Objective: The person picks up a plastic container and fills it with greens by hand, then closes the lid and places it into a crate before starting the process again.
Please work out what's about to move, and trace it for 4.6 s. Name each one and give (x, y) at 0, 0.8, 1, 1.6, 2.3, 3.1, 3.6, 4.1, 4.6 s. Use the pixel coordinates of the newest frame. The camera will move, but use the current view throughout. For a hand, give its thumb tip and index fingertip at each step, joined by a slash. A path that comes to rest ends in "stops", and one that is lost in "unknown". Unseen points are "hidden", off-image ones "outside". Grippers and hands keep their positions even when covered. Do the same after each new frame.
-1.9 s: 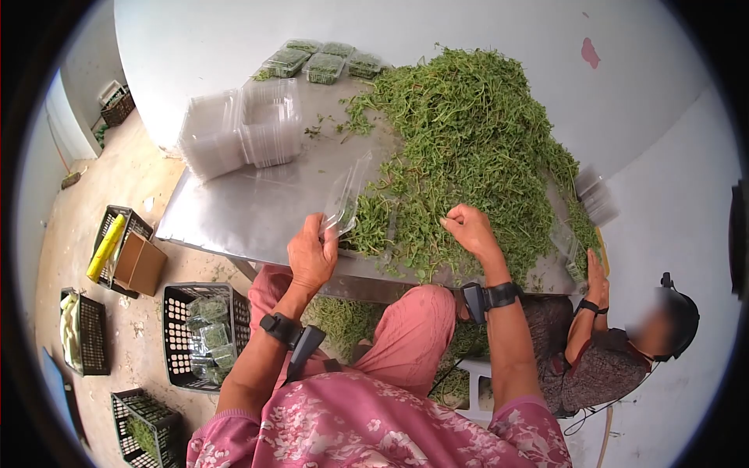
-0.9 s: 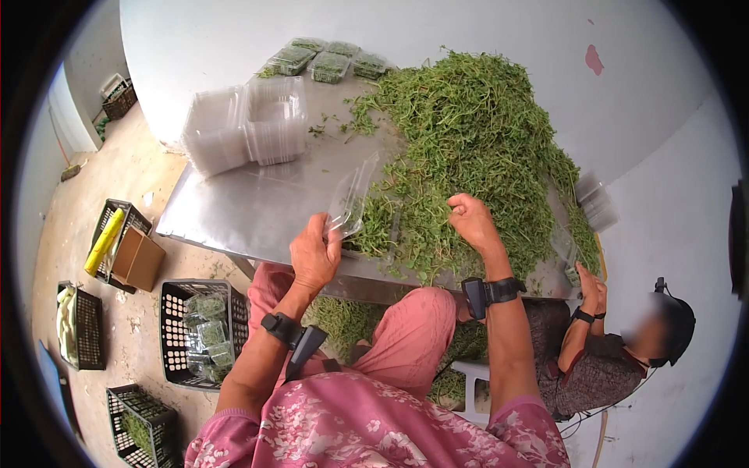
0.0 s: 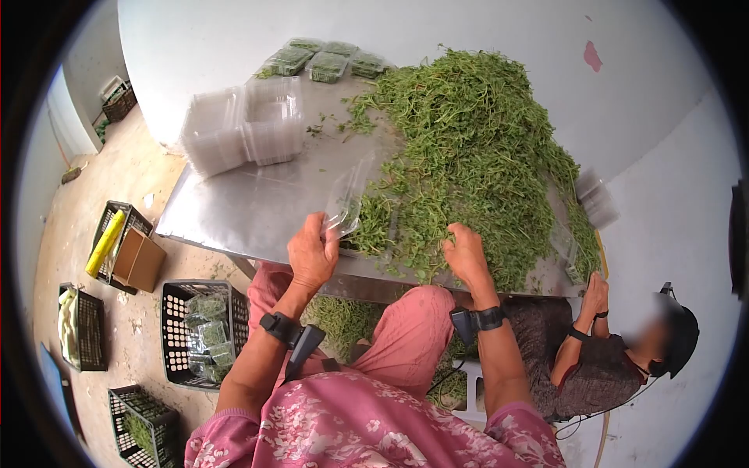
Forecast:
small bunch of green sprigs: hidden hidden hidden hidden (453, 206) (469, 204) (391, 200) (371, 213) hidden
right hand: (445, 240)/(451, 229) (441, 217)/(454, 201) (433, 227)/(455, 204) (420, 226)/(428, 209) (446, 210)/(451, 200) (460, 206)/(461, 195) (385, 206)/(389, 195) (369, 228)/(378, 206) (367, 227)/(367, 214)

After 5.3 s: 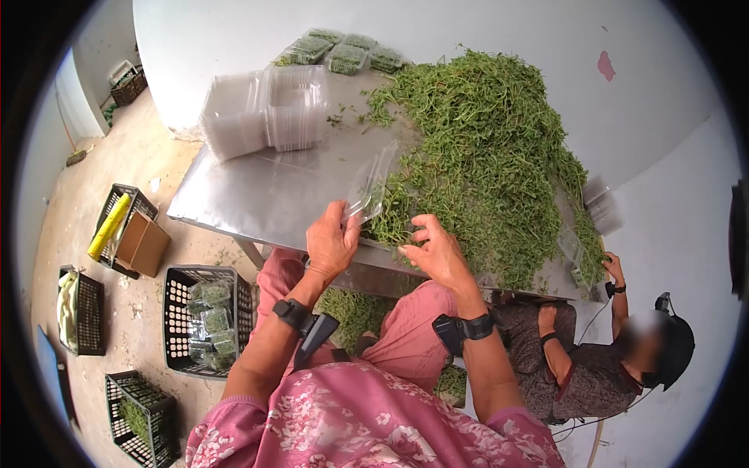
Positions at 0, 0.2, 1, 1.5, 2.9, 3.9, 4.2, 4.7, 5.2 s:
right hand: (404, 246)/(415, 225) (405, 248)/(410, 231) (413, 219)/(415, 215) (403, 237)/(406, 225) (402, 212)/(399, 199) (391, 211)/(394, 201) (386, 200)/(388, 183) (385, 207)/(382, 203) (385, 206)/(382, 203)

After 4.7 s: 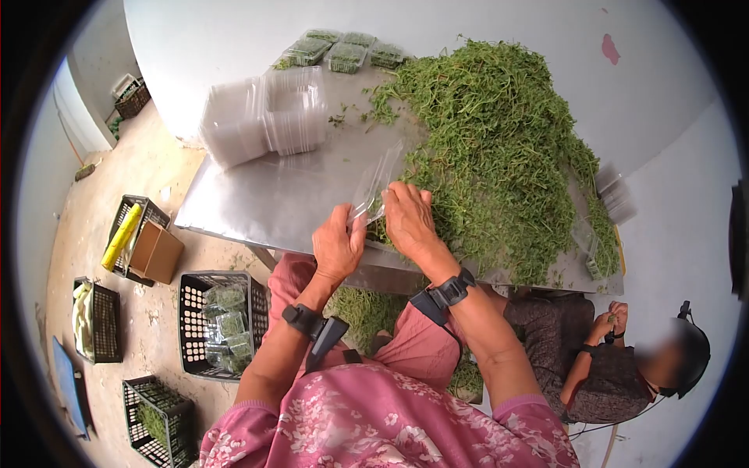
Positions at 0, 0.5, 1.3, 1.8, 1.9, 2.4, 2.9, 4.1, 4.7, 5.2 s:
right hand: (390, 206)/(387, 202) (390, 205)/(387, 202) (394, 201)/(394, 194) (394, 205)/(390, 204) (394, 205)/(391, 204) (394, 204)/(391, 205) (400, 201)/(395, 195) (384, 230)/(381, 209) (395, 200)/(398, 193) (407, 193)/(418, 177)

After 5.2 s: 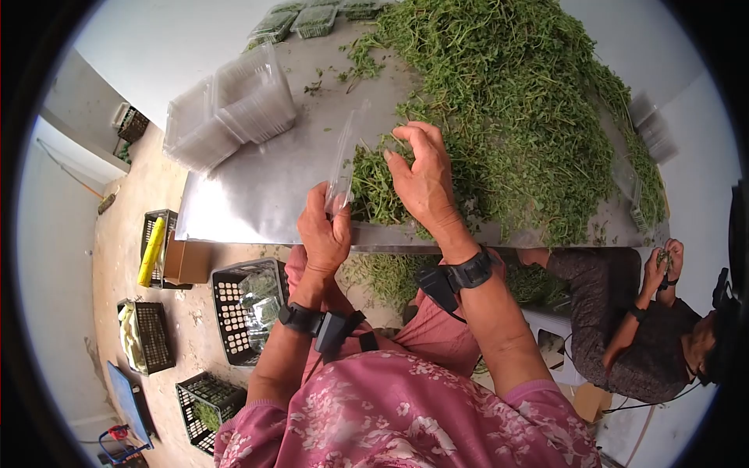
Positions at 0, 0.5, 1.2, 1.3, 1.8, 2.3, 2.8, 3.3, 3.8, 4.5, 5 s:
right hand: (392, 156)/(400, 134) (386, 153)/(403, 132) (376, 156)/(391, 142) (377, 157)/(390, 143) (377, 169)/(381, 155) (375, 173)/(377, 162) (376, 174)/(376, 165) unknown

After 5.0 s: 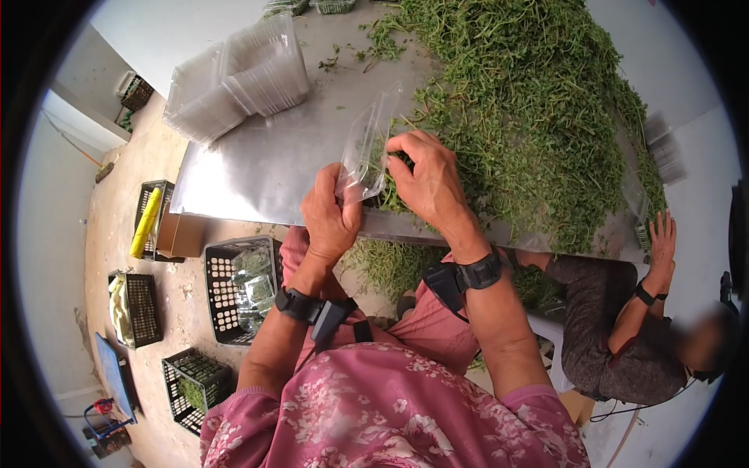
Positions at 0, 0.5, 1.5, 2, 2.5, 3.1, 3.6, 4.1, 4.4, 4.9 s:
left hand: (354, 183)/(342, 171) (349, 181)/(342, 169) (356, 181)/(339, 169) (354, 181)/(336, 170) (353, 181)/(335, 169) (354, 180)/(336, 169) (353, 180)/(336, 169) (353, 180)/(336, 169) (352, 181)/(336, 168) (351, 182)/(329, 158)
right hand: (389, 161)/(392, 150) (400, 139)/(405, 134) (412, 184)/(419, 169) (416, 154)/(420, 143) (414, 126)/(416, 121) (412, 121)/(404, 120) (400, 141)/(397, 134) (402, 141)/(403, 121) (403, 152)/(403, 143) (412, 144)/(396, 126)

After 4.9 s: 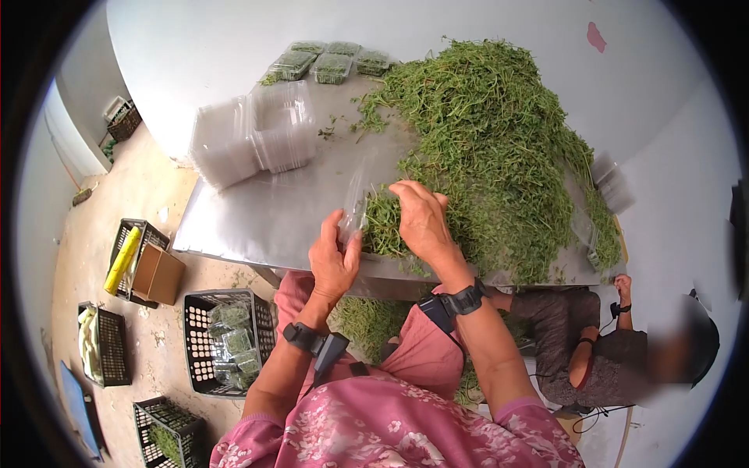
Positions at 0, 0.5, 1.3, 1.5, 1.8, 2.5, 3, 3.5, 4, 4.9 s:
clear plastic clamshell container: (377, 219) (386, 218) (399, 240) (395, 244) (393, 264) (303, 344) (293, 360) (296, 363) (294, 366) (279, 362)
left hand: (357, 233)/(340, 213) (376, 248)/(353, 215) (385, 270)/(372, 242) (366, 245)/(356, 236) (376, 288)/(364, 283) (301, 372)/(299, 374) (255, 346)/(258, 339) (271, 342)/(271, 344) (270, 351)/(266, 348) (246, 355)/(248, 354)
right hand: (405, 204)/(393, 191) (415, 205)/(408, 192) (423, 230)/(425, 229) (421, 230)/(423, 226) (417, 248)/(419, 235) (310, 329)/(306, 313) (301, 349)/(290, 333) (305, 353)/(295, 339) (304, 358)/(294, 342) (294, 333)/(297, 332)

